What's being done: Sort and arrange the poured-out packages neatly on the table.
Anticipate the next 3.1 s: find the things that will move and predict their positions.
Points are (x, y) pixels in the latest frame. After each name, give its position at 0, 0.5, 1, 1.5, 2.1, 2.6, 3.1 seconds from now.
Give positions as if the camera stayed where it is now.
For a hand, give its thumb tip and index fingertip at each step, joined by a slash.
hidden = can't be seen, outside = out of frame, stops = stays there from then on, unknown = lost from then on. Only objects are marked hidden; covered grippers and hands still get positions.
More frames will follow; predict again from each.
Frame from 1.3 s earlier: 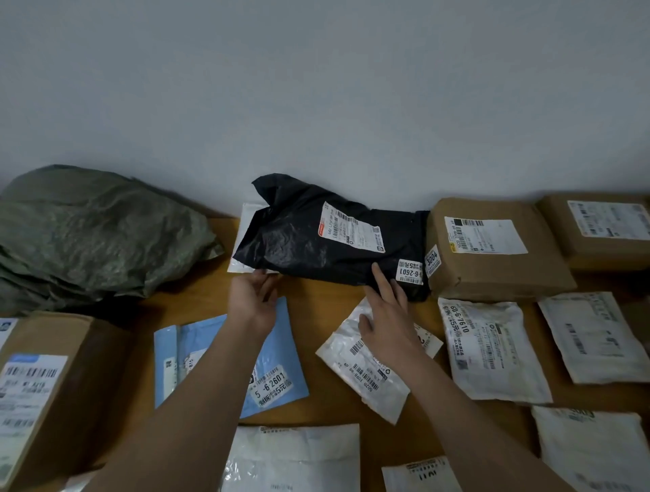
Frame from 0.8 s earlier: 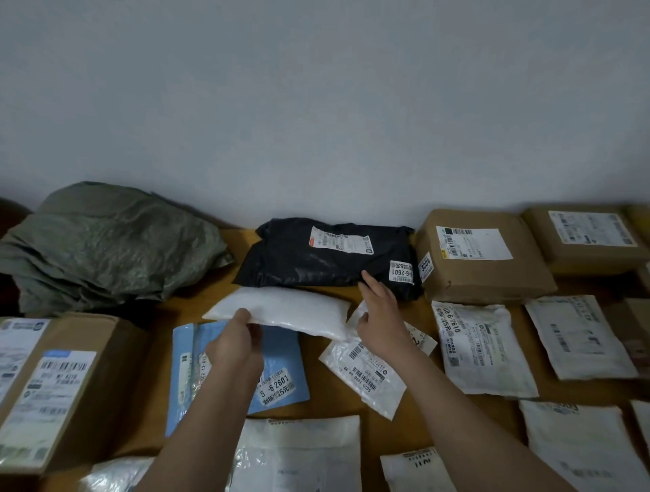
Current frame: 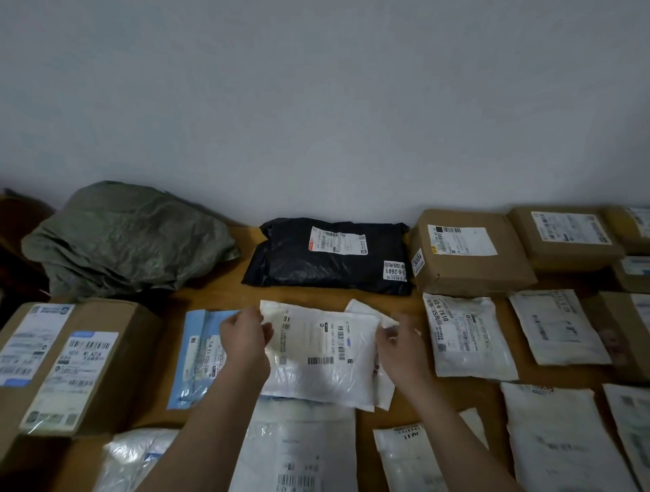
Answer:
white padded mailer: (319, 353) (319, 357) (356, 328) (348, 331) (278, 338) (281, 338) (289, 335)
blue mailer: (211, 355) (217, 355) (225, 341) (213, 346) (194, 336) stops
small white mailer marked 2005: (382, 355) (382, 355) (382, 355) (382, 355) (345, 348) (348, 351) (371, 343)
left hand: (255, 310)/(255, 312) (241, 352)/(210, 370) (189, 353)/(179, 367) (238, 332)/(217, 311) (220, 356)/(210, 326) (291, 364)/(279, 328) (301, 364)/(288, 326)
right hand: (379, 323)/(388, 312) (363, 339)/(374, 320) (407, 334)/(422, 321) (395, 338)/(426, 318) (346, 355)/(345, 350) (379, 367)/(413, 351) (405, 351)/(401, 330)

